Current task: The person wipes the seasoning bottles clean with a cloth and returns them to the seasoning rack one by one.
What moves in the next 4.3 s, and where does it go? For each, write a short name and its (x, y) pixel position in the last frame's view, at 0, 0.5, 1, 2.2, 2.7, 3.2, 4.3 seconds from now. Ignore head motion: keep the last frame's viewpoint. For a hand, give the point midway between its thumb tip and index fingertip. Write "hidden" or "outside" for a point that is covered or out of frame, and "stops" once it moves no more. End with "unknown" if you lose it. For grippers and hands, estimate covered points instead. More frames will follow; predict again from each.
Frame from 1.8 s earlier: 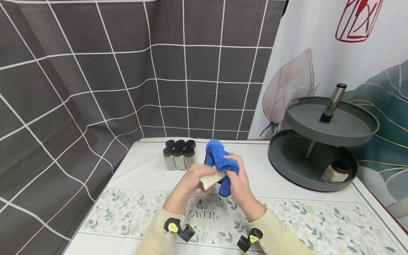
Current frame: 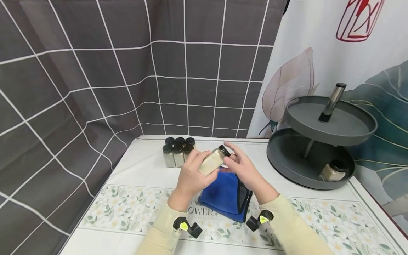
blue cloth: (225, 195) (225, 195) (225, 195) (225, 195) (225, 195) (225, 195) (223, 183)
black-capped bottle of cream seasoning: (214, 160) (242, 161) (301, 157) (307, 169) (322, 174) (328, 174) (328, 174)
left hand: (216, 162) (222, 165) (202, 159) (188, 154) (164, 148) (161, 155) (168, 159)
right hand: (225, 151) (248, 154) (302, 153) (307, 165) (320, 168) (324, 160) (225, 192)

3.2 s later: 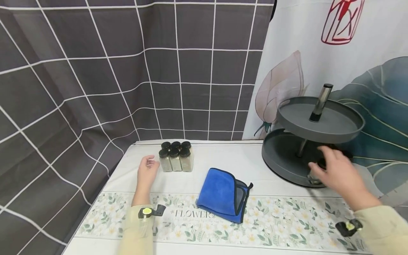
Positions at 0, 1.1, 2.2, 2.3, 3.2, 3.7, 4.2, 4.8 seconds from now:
blue cloth: (222, 195) (218, 184) (233, 169) (228, 170) (229, 172) (229, 172) (228, 171) (231, 176)
black-capped bottle of gray seasoning: (165, 161) (164, 161) (212, 183) (213, 182) stops
left hand: (157, 159) (164, 163) (216, 185) (217, 185) (217, 188) (213, 182) stops
right hand: (316, 158) (221, 193) (237, 174) (232, 178) (229, 182) (231, 181) (228, 182) (228, 183)

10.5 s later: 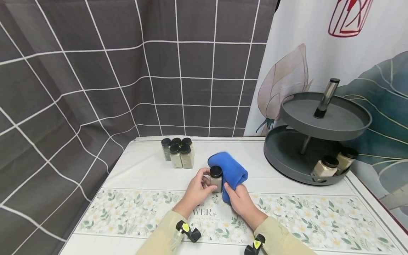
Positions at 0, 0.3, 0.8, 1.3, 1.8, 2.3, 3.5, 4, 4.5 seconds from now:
blue cloth: (231, 170) (233, 173) (231, 173) (228, 169) (231, 172) (225, 148) (235, 139) (213, 155) (216, 153)
black-capped bottle of gray seasoning: (215, 178) (216, 179) (215, 179) (213, 180) (212, 178) (193, 148) (202, 152) hidden hidden
left hand: (217, 180) (217, 180) (217, 184) (216, 186) (216, 179) (202, 149) (207, 156) unknown
right hand: (229, 180) (229, 181) (227, 182) (227, 182) (230, 179) (226, 155) (237, 146) (225, 160) (227, 156)

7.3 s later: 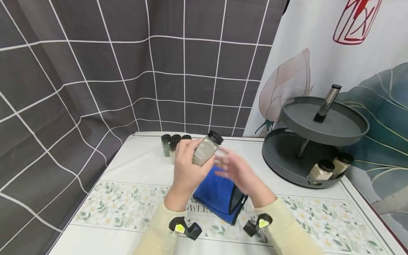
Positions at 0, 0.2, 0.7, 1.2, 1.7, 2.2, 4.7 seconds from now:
blue cloth: (219, 194) (219, 194) (219, 194) (219, 194) (219, 194) (219, 194) (226, 158)
black-capped bottle of gray seasoning: (207, 149) (217, 157) (277, 151) (292, 162) (295, 164) (321, 171) (325, 171)
black-capped bottle of pale seasoning: (174, 151) (174, 151) (174, 151) (174, 151) (174, 151) (175, 154) (215, 164)
left hand: (211, 149) (220, 156) (174, 147) (152, 158) (157, 160) (174, 157) (215, 165)
right hand: (218, 156) (224, 150) (280, 148) (294, 158) (297, 161) (318, 167) (232, 164)

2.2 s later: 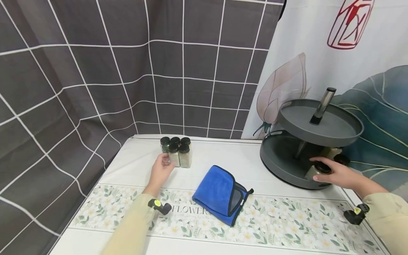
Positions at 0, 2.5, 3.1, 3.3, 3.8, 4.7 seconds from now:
blue cloth: (221, 195) (225, 160) (229, 159) (230, 160) (226, 159) (229, 162)
black-capped bottle of pale seasoning: (174, 156) (214, 166) stops
left hand: (173, 159) (214, 167) stops
right hand: (315, 168) (231, 166) (231, 167) stops

